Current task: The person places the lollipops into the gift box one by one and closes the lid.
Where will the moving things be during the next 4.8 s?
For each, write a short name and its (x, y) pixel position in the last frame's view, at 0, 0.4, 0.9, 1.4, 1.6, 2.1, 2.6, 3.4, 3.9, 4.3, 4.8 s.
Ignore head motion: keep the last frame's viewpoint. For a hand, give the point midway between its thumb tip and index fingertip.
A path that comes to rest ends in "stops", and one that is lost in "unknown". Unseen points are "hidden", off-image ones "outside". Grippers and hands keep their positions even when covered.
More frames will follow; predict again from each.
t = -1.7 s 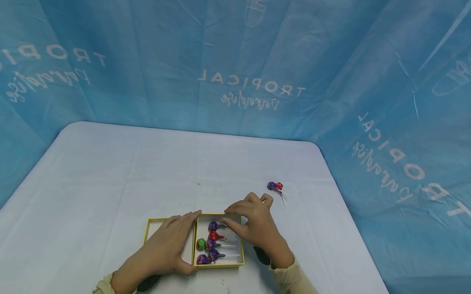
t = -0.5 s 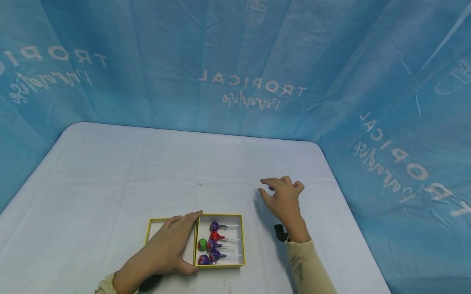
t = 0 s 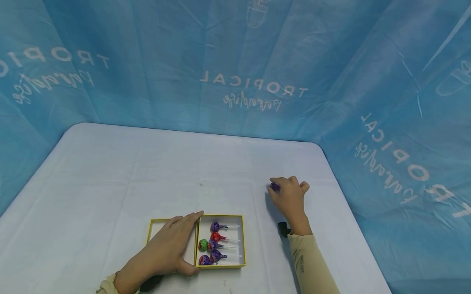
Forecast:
purple lollipop: (274, 187) (275, 187) (276, 186) (277, 186) (276, 186) (274, 186) (274, 187) (260, 193) (253, 196) (250, 198) (246, 203)
right hand: (271, 184) (272, 184) (273, 184) (273, 185) (273, 185) (273, 186) (270, 186) (259, 192) (252, 196) (249, 199) (243, 203)

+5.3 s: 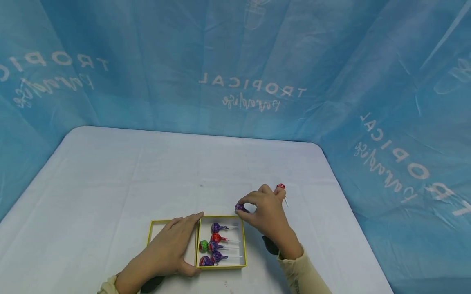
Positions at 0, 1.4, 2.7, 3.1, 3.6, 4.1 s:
purple lollipop: (241, 207) (217, 228) (218, 232) (218, 231) stops
right hand: (238, 209) (213, 230) (214, 235) (214, 233) (214, 231) (215, 228)

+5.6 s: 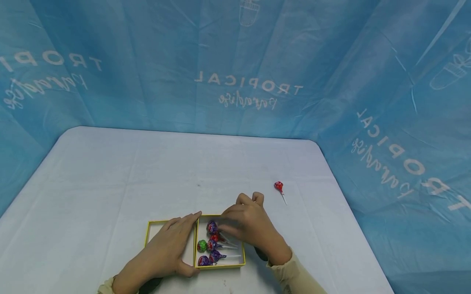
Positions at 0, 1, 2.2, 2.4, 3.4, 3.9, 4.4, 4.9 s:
red lollipop: (279, 187) (279, 187) (279, 185) (279, 186) (276, 185) (266, 185) (255, 190) (246, 198)
right hand: (220, 223) (271, 181) (281, 185) (281, 186) (278, 185) (267, 185) (256, 191) (247, 199)

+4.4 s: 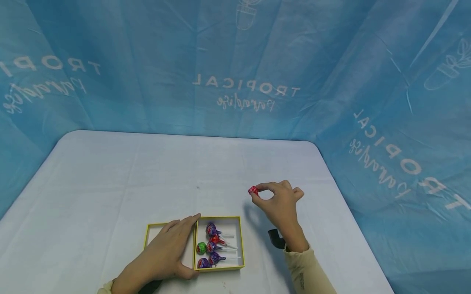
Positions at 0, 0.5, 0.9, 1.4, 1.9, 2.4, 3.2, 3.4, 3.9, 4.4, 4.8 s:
red lollipop: (253, 191) (245, 199) (237, 206) (226, 220) (217, 234) (215, 240) (216, 238) (215, 238) (218, 241) stops
right hand: (255, 192) (245, 200) (237, 208) (226, 224) (216, 238) (215, 243) (216, 242) (214, 240) (194, 235) (180, 252) (179, 256)

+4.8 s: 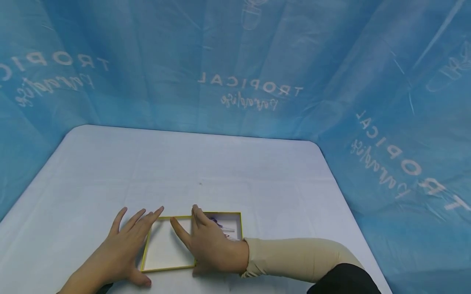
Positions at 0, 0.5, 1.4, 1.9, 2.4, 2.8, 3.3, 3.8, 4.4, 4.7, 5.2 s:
yellow box lid: (170, 243) (170, 243) (168, 242) (171, 230) (209, 224) (219, 227) (215, 239) (210, 229) (221, 230) (225, 230) (225, 233)
left hand: (159, 246) (160, 246) (154, 239) (154, 228) (184, 231) (187, 228) (191, 228) (191, 234) (203, 226) (210, 226) (211, 231)
right hand: (182, 249) (180, 250) (176, 248) (191, 229) (234, 215) (238, 217) (234, 220) (240, 219) (244, 227) (245, 230) (245, 236)

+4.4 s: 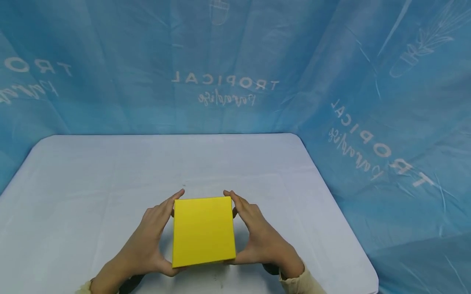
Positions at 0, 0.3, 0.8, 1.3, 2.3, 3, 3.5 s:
left hand: (185, 229) (193, 228) (195, 233) (192, 237) stops
right hand: (227, 225) (230, 228) (230, 234) (227, 235) stops

